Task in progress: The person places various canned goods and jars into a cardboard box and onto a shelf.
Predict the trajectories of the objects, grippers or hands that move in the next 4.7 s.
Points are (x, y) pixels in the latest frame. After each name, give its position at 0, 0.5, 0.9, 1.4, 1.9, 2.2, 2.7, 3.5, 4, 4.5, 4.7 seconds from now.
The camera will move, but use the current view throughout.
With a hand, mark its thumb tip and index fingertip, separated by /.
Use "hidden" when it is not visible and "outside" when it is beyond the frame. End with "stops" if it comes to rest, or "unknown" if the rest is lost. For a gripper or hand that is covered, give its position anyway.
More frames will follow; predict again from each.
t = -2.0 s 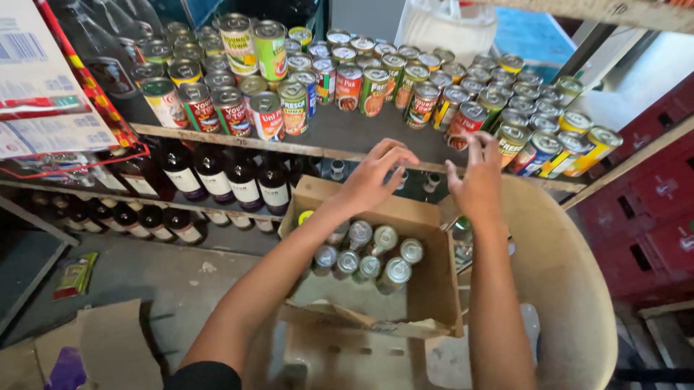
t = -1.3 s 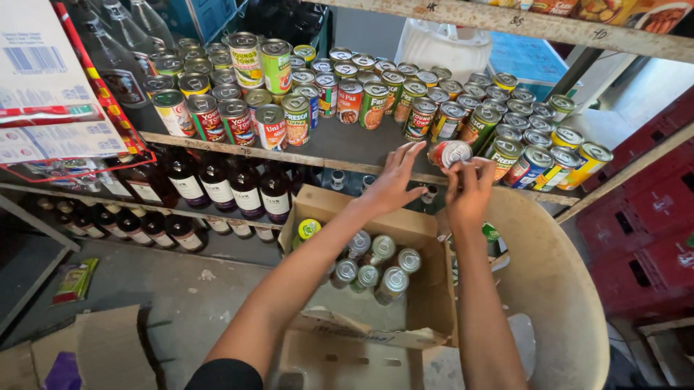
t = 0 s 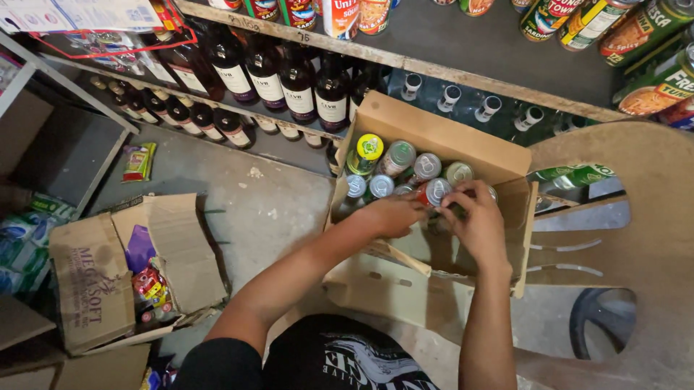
small red-label can: (433, 195) (445, 205) (451, 208) (457, 210) (461, 209) (452, 203) (460, 205) (467, 223) (448, 243) (415, 225) (434, 223)
small orange-label can: hidden (462, 225) (472, 226) (477, 226) (476, 225) (470, 218) (475, 221) (482, 232) (463, 251) (463, 254) (482, 239)
left hand: (407, 231)/(425, 220) (415, 228)/(433, 221) (418, 233)/(436, 227) (422, 220)/(433, 211) (443, 221)/(455, 208) (434, 217)/(443, 204) (439, 214)/(450, 202) (444, 222)/(451, 214) (432, 247)/(437, 234) (403, 217)/(403, 218) (436, 207)/(438, 206)
right hand: (442, 211)/(448, 203) (453, 236)/(467, 209) (461, 236)/(480, 212) (466, 236)/(482, 214) (468, 233)/(480, 214) (469, 230)/(482, 221) (465, 233)/(486, 218) (463, 238)/(489, 214) (459, 253)/(469, 237) (472, 240)/(473, 232) (499, 216)/(503, 206)

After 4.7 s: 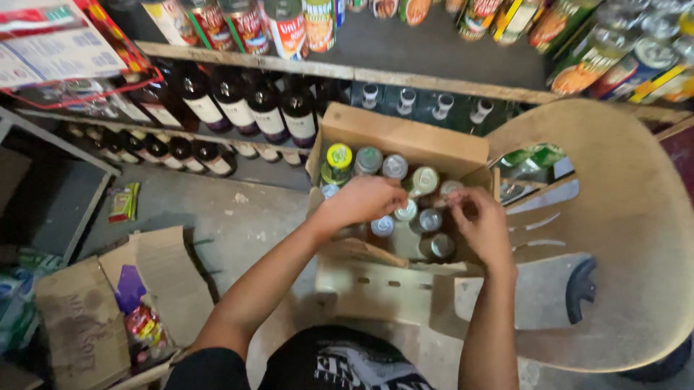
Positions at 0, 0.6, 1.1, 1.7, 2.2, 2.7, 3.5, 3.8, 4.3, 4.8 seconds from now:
green and red Young's Town sardine can: (477, 19) (477, 19) outside (472, 18) (470, 15) (468, 12) (468, 12) (468, 12) (468, 12) (474, 17)
yellow Young's Town can: (517, 21) (514, 7) outside (505, 26) (511, 24) (493, 42) stops
left hand: (398, 207)/(399, 205) (462, 13)/outside outside (465, 11)/outside (520, 21)/outside (579, 48)/outside (587, 27)/outside (574, 18)/outside (539, 13)/outside (481, 36)/outside
right hand: (454, 206)/(455, 196) (504, 19)/outside (512, 16)/(514, 7) (508, 33)/(525, 2) (612, 25)/outside (597, 47)/outside (648, 39)/(678, 8) (624, 43)/(673, 7) (607, 59)/(654, 5) (661, 32)/outside

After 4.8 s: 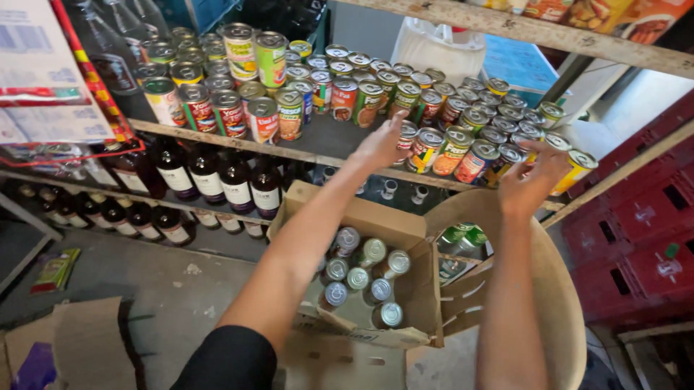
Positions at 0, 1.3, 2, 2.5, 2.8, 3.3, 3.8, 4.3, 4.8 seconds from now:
open cardboard box of cans: (356, 266) (356, 266) (356, 266) (347, 284) (347, 303) (352, 295) (362, 308) (361, 311) (343, 302)
green and red Young's Town sardine can: (402, 143) (342, 304) (316, 293) stops
left hand: (409, 155)/(402, 109) (335, 356)/(330, 345) (327, 311)/(324, 306) (266, 378)/(267, 372) outside (321, 257)/(323, 224) (325, 263)/(320, 260) (317, 268)/(325, 259) (286, 285)/(285, 274)
right hand: (526, 168)/(525, 146) (353, 333)/(353, 302) (396, 301)/(398, 292) (418, 325)/(424, 295) (433, 320)/(436, 287) (425, 317)/(433, 295) (382, 342)/(422, 337) (380, 351)/(425, 339) (396, 321)/(413, 293)

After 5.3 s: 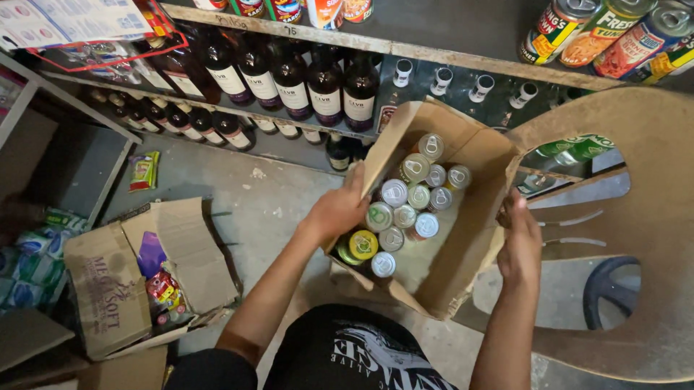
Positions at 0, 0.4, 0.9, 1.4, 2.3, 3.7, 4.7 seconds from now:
left hand: (365, 200)/(356, 162) (379, 177)/(376, 147) (374, 187)/(377, 150) (367, 197)/(367, 161) (380, 187)/(386, 151) (409, 156)/(414, 148) (398, 161)/(424, 147)
right hand: (515, 203)/(508, 193) (464, 256)/(497, 231) (478, 254)/(483, 241) (494, 249)/(496, 238) (451, 221)/(446, 206) (414, 165)/(417, 154) (446, 173)/(442, 167)

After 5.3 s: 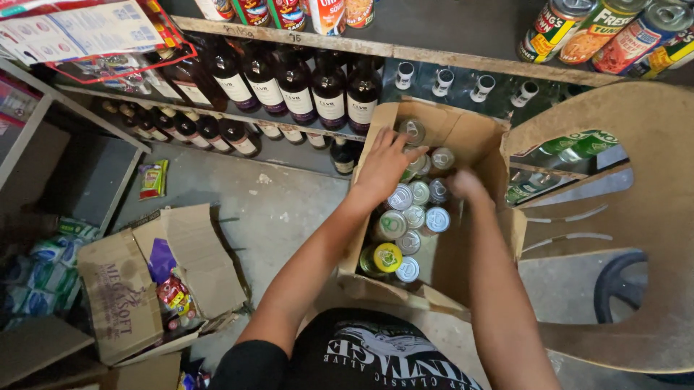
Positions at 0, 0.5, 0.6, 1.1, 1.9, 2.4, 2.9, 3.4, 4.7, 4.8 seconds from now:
small red-label can: (436, 221) (436, 221) (436, 221) (436, 221) (436, 221) (436, 221) (436, 221) (436, 221) (448, 196) (449, 194)
green and red Young's Town sardine can: (438, 191) (438, 191) (438, 191) (441, 187) (444, 182) (452, 182) (454, 182) (452, 167) stops
small can with pale green lid: (418, 193) (419, 190) (418, 188) (420, 184) (432, 161) stops
small can with silver lid: (407, 270) (407, 270) (407, 270) (407, 270) (407, 270) (407, 270) (407, 270) hidden (442, 226) (442, 226)
left hand: (397, 163)/(425, 146) (398, 161)/(425, 145) (399, 161)/(426, 145) (399, 163)/(426, 147) (429, 219)/(428, 210) (430, 211)/(432, 209) (436, 204)/(439, 194) (416, 243)/(418, 241) (433, 207)/(438, 200) (438, 204)/(441, 197)
right hand: (444, 179)/(452, 172) (432, 211)/(416, 204) (430, 214)/(415, 203) (423, 208)/(425, 175) (456, 187)/(469, 165) (451, 215)/(453, 184) (456, 213)/(458, 194) (410, 265)/(411, 260) (455, 226)/(460, 224) (452, 231)/(460, 223)

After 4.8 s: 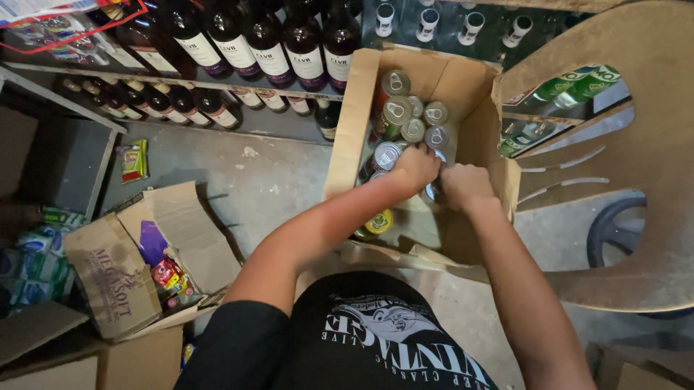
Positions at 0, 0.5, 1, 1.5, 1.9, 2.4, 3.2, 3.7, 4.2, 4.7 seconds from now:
yellow Young's Town can: outside outside outside outside outside outside (427, 89) (421, 94) hidden hidden
small can with silver lid: (433, 192) (433, 182) (433, 168) stops
left hand: (430, 169)/(432, 161) (420, 176)/(429, 155) (426, 140)/(439, 110) outside outside outside (422, 87)/(429, 61) (407, 90)/(419, 72) outside outside
right hand: (445, 196)/(452, 187) (439, 178)/(440, 163) (445, 151)/(454, 143) outside outside outside (419, 101)/(433, 67) (433, 100)/(434, 72) outside outside

